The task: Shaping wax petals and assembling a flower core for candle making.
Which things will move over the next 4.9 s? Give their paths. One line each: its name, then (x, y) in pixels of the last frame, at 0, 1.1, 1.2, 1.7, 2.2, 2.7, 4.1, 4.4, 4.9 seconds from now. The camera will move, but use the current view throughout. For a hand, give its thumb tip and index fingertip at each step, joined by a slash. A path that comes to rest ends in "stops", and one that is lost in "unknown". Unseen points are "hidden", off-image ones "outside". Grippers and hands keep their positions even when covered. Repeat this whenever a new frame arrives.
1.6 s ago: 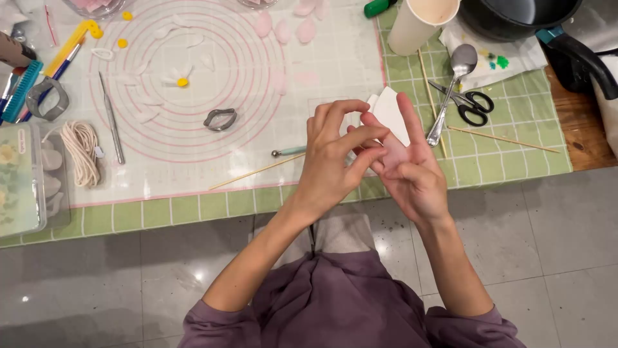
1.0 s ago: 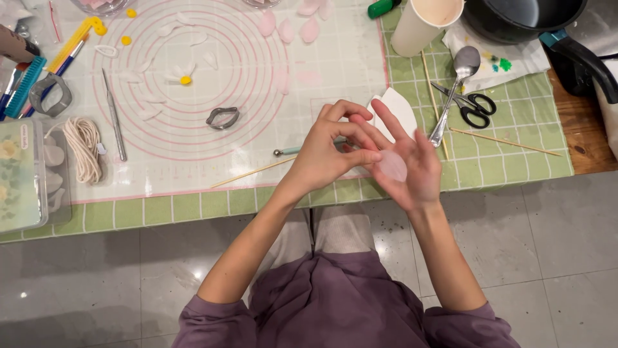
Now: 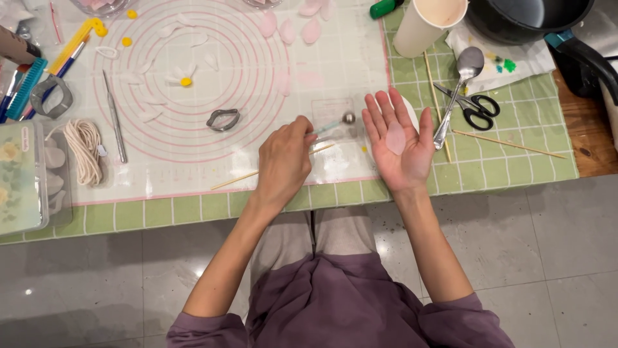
teal ball-tipped modelling tool: (319, 132) (373, 141) (376, 147) (371, 142) (374, 152) (368, 142) (365, 152) (374, 164) (312, 130)
left hand: (312, 136)/(307, 134) (368, 144)/(360, 151) (373, 149)/(361, 156) (372, 144)/(357, 150) (372, 156)/(373, 151) (369, 142)/(355, 153) (370, 153)/(355, 158) (366, 171)/(369, 168) (319, 130)/(311, 129)
right hand: (430, 108)/(391, 90) (435, 112)/(396, 99) (436, 110)/(395, 96) (434, 113)/(396, 106) (445, 115)/(394, 91) (438, 114)/(396, 94) (446, 111)/(394, 89) (448, 110)/(395, 86) (431, 109)/(393, 89)

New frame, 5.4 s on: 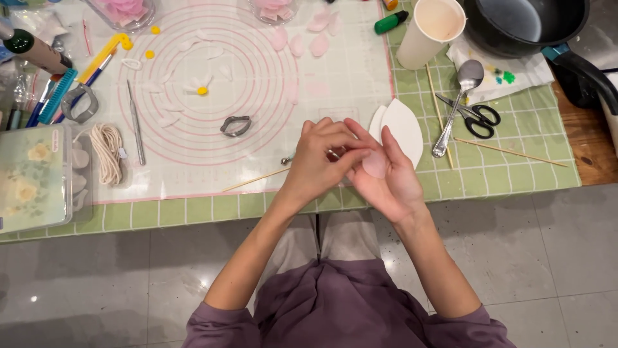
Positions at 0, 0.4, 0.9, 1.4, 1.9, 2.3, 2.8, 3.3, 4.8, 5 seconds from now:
pale pink wax petal: (375, 163) (356, 153) (356, 158) (355, 158) (357, 155) (355, 155) (356, 154) (356, 162) (332, 70) (336, 35)
white leaf-shaped veiner mold half: (378, 124) (378, 124) (378, 124) (378, 124) (378, 124) (378, 124) (378, 124) (378, 124) (378, 124) (381, 141)
left hand: (366, 157)/(362, 150) (340, 135)/(346, 133) (344, 150)/(349, 143) (345, 147)/(349, 143) (346, 142)/(351, 136) (351, 151)/(346, 150) (349, 152)/(341, 156) (351, 152)/(352, 143) (324, 69)/(318, 68) (324, 32)/(323, 31)
right hand: (387, 129)/(345, 122) (366, 155)/(350, 154) (365, 158)/(347, 159) (360, 157)/(345, 152) (363, 158)/(356, 149) (368, 156)/(367, 145) (366, 154)/(368, 141) (366, 156)/(366, 146) (370, 156)/(381, 126) (388, 156)/(416, 116)

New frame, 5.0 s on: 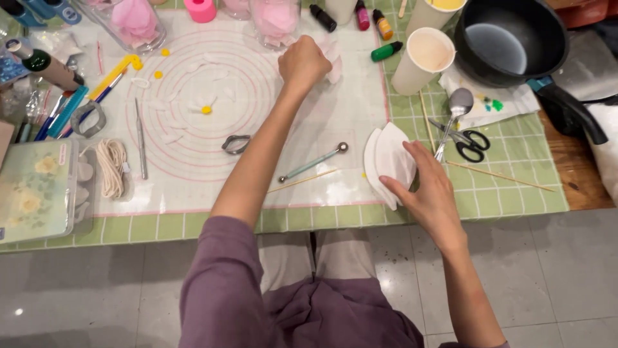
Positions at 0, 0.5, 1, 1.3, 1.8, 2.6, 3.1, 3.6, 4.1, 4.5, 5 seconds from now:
pale pink wax petal: (334, 70) (355, 54) (352, 65) stops
pale pink wax petal: (321, 119) (321, 119) (321, 119) (326, 118) (325, 112) (356, 149) (374, 171) (370, 176) hidden hidden hidden
white leaf-shaped veiner mold half: (395, 159) (399, 155) (391, 152) (378, 149) (375, 155) (388, 133) (390, 138) (375, 146) (375, 154) stops
white leaf-shaped veiner mold half: (374, 166) (380, 159) (377, 154) (364, 153) (368, 159) (374, 175) (374, 175) (374, 175) hidden hidden hidden
left hand: (324, 66)/(323, 65) (339, 50)/(334, 46) (309, 102)/(316, 97) (325, 123)/(330, 113) (325, 117)/(328, 105) (367, 168)/(385, 163) (368, 175)/(368, 168) (358, 168)/(356, 163) (349, 174)/(361, 169) (351, 174)/(362, 169) (372, 202)/(371, 192)
right hand: (382, 181)/(408, 144) (372, 184)/(404, 141) (378, 166)/(400, 136) (358, 172)/(382, 144) (371, 207)/(376, 167) (408, 131)/(404, 128) (406, 141)/(403, 138) (388, 173)/(385, 162) (375, 202)/(376, 182) (378, 204)/(380, 183) (389, 201)/(389, 181)

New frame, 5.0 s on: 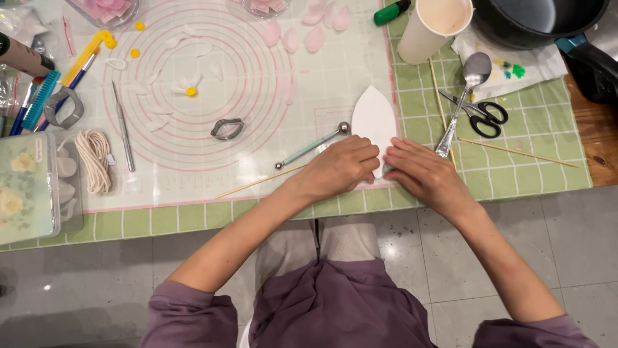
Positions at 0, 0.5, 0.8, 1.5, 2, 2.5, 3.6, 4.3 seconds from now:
left hand: (372, 179)/(369, 169) (379, 177)/(381, 161) (380, 174)/(382, 151) (370, 154)/(368, 150) (362, 153)/(366, 149) (369, 161)/(362, 150) (362, 158)/(365, 146) (360, 150)/(368, 148)
right hand: (390, 176)/(389, 155) (391, 172)/(388, 155) (391, 161)/(392, 152) (385, 154)/(384, 146) (391, 158)/(385, 144) (392, 151)/(383, 142) (394, 150)/(383, 142) (400, 155)/(386, 141)

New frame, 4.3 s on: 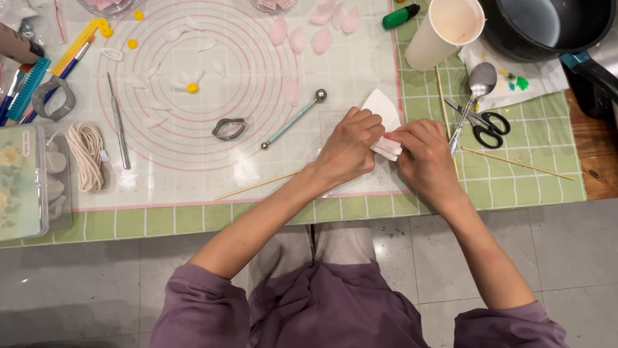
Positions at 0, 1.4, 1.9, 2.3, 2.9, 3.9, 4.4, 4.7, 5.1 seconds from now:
white leaf-shaped veiner mold half: (382, 122) (382, 119) (377, 117) (379, 111) (381, 112) (380, 109) (386, 118) (383, 115) (371, 119)
left hand: (364, 145)/(373, 143) (366, 146)/(383, 136) (380, 159)/(381, 140) (367, 138)/(378, 132) (369, 140)/(373, 136) (385, 137)/(395, 121) (374, 127)/(382, 128) (380, 142)/(379, 135) (387, 134)/(388, 133)
right hand: (405, 152)/(392, 137) (404, 145)/(389, 133) (403, 144)/(386, 132) (389, 156)/(396, 113) (413, 137)/(383, 139) (408, 139)/(383, 139) (386, 163)/(380, 134) (391, 164)/(384, 139) (457, 159)/(435, 129)

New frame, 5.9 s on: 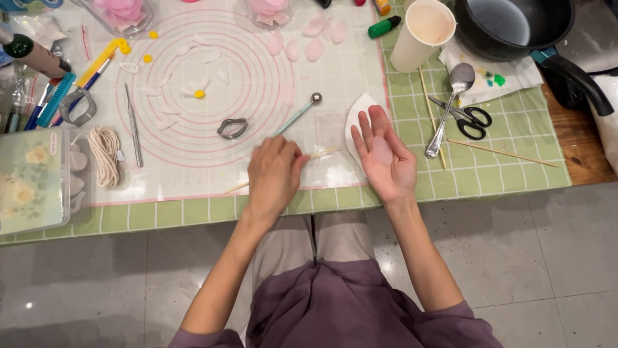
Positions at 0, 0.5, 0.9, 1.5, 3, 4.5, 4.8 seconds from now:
pale pink wax petal: (382, 151) (383, 155) (385, 159) (387, 156) (392, 153) (352, 147) (353, 154)
teal ball-tipped modelling tool: (294, 120) (312, 114) (357, 159) (358, 155) (359, 157) (312, 145) (312, 145)
left hand: (302, 155)/(295, 154) (307, 124)/(302, 120) (358, 165)/(347, 166) (358, 162)/(348, 160) (358, 164)/(354, 159) (337, 145)/(343, 130) (342, 152)/(347, 142)
right hand: (392, 128)/(378, 106) (422, 125)/(381, 106) (421, 128)/(387, 111) (425, 124)/(396, 109) (431, 118)/(391, 107) (357, 151)/(340, 148) (357, 158)/(342, 157)

